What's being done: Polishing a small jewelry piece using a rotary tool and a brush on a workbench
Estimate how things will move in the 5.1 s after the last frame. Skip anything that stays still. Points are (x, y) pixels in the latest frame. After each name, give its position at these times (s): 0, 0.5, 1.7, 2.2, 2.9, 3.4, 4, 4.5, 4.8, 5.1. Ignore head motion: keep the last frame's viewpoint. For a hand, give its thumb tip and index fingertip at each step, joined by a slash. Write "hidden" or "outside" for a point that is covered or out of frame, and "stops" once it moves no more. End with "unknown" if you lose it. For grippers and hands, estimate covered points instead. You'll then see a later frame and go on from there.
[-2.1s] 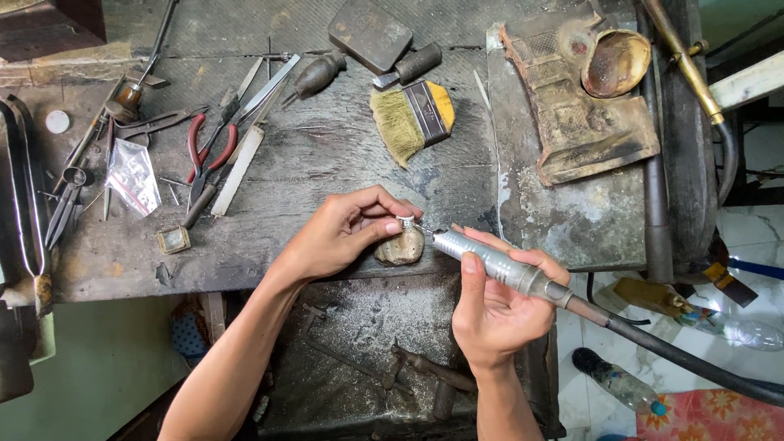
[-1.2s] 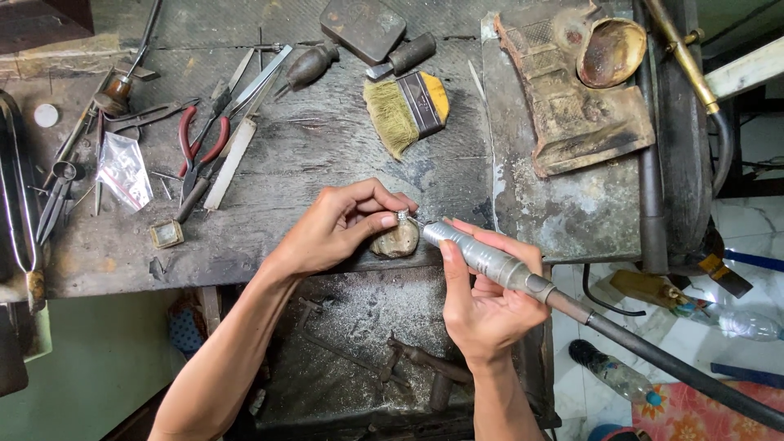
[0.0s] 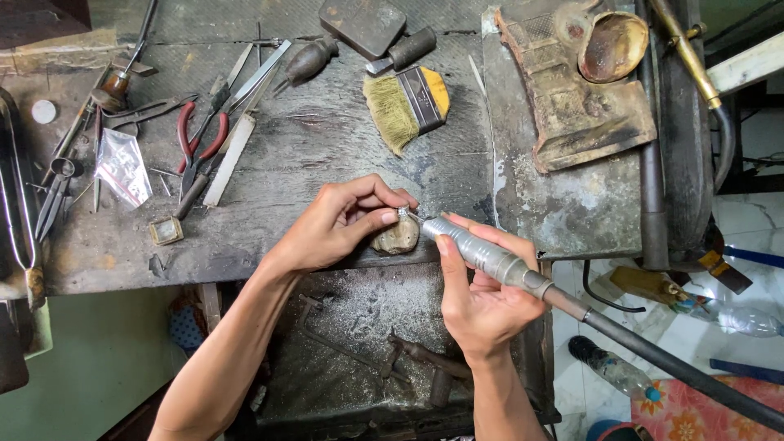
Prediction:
silver rotary tool handpiece with flexible shaft: (484, 256) (485, 254) (510, 259) (494, 260) (479, 258) (478, 255) (481, 256) (491, 258) stops
right hand: (444, 239)/(474, 228) (443, 239)/(477, 229) (487, 258)/(520, 251) (468, 257)/(499, 246) (442, 239)/(465, 230) (439, 237)/(463, 225) (440, 237)/(461, 225) (445, 240)/(475, 228) (446, 243)/(481, 234) (447, 240)/(483, 234)

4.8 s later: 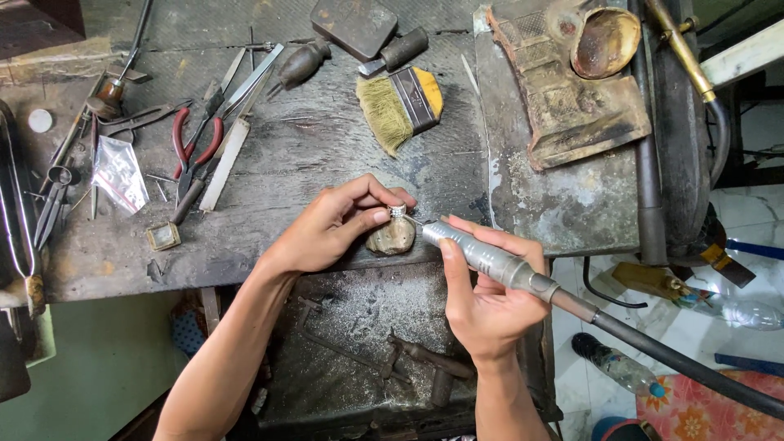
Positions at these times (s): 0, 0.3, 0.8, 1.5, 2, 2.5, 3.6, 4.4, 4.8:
small silver ring: (397, 212) (398, 211) (398, 213) (398, 214) (399, 212) (392, 205) (352, 271) (370, 330) (357, 319)
silver rotary tool handpiece with flexible shaft: (486, 257) (486, 257) (485, 254) (476, 260) (504, 262) (537, 226) (587, 101) stops
wide brush with yellow handle: (401, 107) (401, 107) (401, 107) (401, 107) (401, 107) (401, 107) (388, 104) (399, 180) (449, 234)
left hand: (391, 217)/(402, 207) (389, 217)/(399, 207) (389, 217)/(398, 207) (392, 217)/(399, 210) (391, 217)/(402, 208) (382, 211)/(391, 192) (331, 271)/(355, 257) (371, 336)/(381, 319) (359, 325)/(359, 309)
right hand: (440, 242)/(475, 233) (442, 240)/(477, 232) (440, 239)/(474, 230) (427, 241)/(456, 228) (462, 244)/(495, 233) (510, 216)/(538, 205) (377, 116)/(414, 63) (449, 181)/(416, 210) (504, 245)/(435, 239)

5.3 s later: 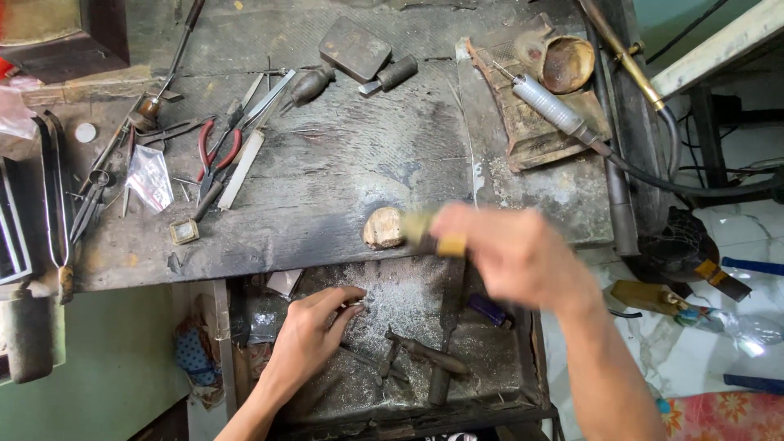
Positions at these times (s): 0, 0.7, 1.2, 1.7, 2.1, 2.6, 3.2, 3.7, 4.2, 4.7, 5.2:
small silver ring: (358, 304) (363, 303) (354, 303) (354, 291) (355, 291) (356, 292) (348, 285) (322, 306) (305, 302) (312, 300) (338, 287)
wide brush with yellow handle: (431, 234) (436, 206) (443, 236) (427, 271) (441, 252) (585, 196) (431, 252) (377, 239) (321, 226) (301, 246) (405, 278)
left hand: (362, 313)/(361, 296) (369, 312)/(369, 296) (360, 309)/(359, 293) (358, 300)/(358, 283) (361, 300)/(362, 280) (359, 301)/(360, 283) (351, 298)/(347, 272) (329, 318)/(322, 294) (311, 312)/(308, 299) (316, 308)/(310, 300) (346, 295)/(334, 279)
right hand: (470, 228)/(429, 233) (460, 213)/(426, 209) (467, 247)/(437, 241) (460, 287)/(438, 263) (461, 273)/(457, 249) (588, 213)/(589, 196) (460, 271)/(433, 253) (381, 167)/(370, 154) (337, 249)/(305, 227) (335, 253)/(289, 222) (407, 296)/(427, 272)

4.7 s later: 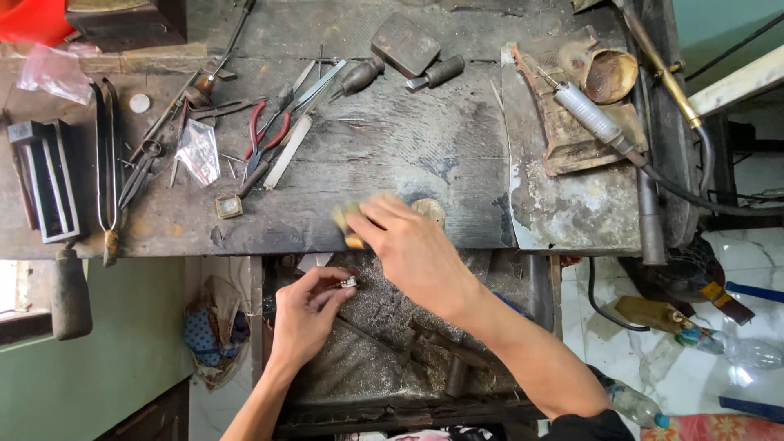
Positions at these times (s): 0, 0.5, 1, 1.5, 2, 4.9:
small silver ring: (348, 283) (380, 270) (395, 252) (404, 255) (401, 249) (429, 230)
wide brush with yellow handle: (350, 228) (447, 268) (469, 268) (465, 256) (466, 263) (419, 125)
left hand: (352, 290)/(346, 282) (386, 279)/(377, 262) (400, 265)/(391, 231) (407, 264)/(399, 224) (406, 263)/(392, 221) (431, 241)/(423, 220)
right hand: (381, 238)/(342, 204) (450, 283)/(471, 262) (479, 280)/(501, 258) (480, 268)/(500, 240) (480, 272)/(503, 242) unknown

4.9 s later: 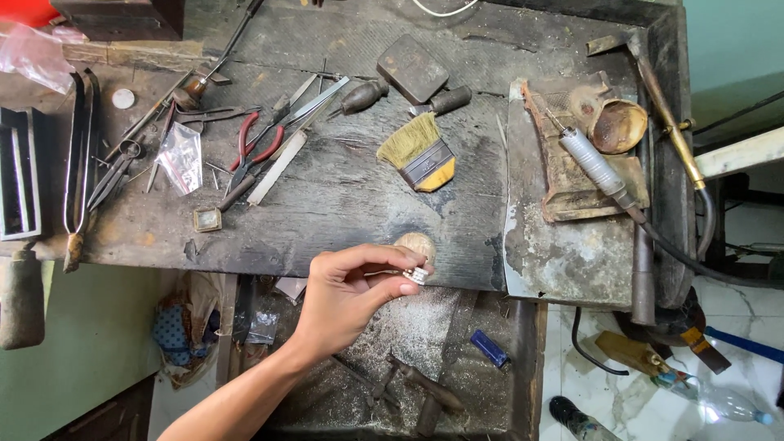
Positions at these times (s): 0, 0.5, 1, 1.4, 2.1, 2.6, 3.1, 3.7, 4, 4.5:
small silver ring: (416, 276) (418, 282) (416, 281) (408, 272) (420, 232) stops
silver rotary tool handpiece with flexible shaft: (594, 165) (594, 165) (594, 165) (594, 165) (596, 168) (573, 256) (514, 270) (508, 271) stops
left hand: (417, 288)/(411, 265) (420, 295)/(412, 273) (421, 297)/(409, 275) (410, 289)/(399, 266) (424, 250)/(424, 228) (416, 239)/(423, 229) stops

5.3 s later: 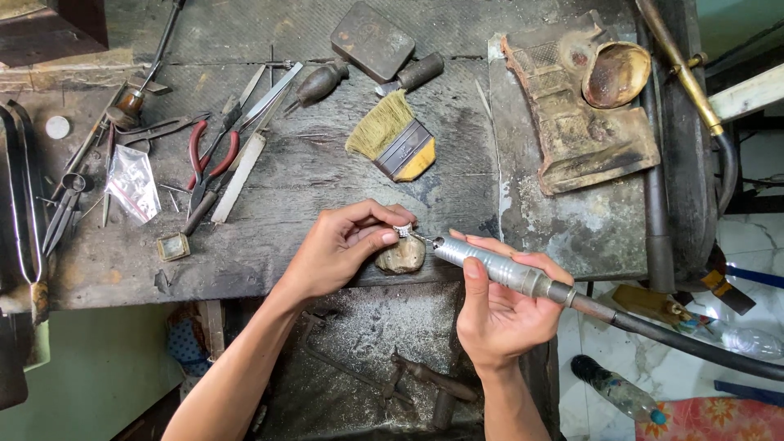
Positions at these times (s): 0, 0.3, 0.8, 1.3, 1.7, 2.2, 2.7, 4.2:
silver rotary tool handpiece with flexible shaft: (499, 267) (499, 268) (492, 268) (499, 269) (496, 272) (495, 270) (516, 278) (497, 268)
right hand: (475, 261)/(514, 260) (473, 262)/(512, 261) (451, 256)/(488, 250) (456, 257)/(487, 249) (453, 259)/(484, 252) (452, 257)/(482, 249) (475, 263)/(506, 254) (466, 261)/(494, 249)

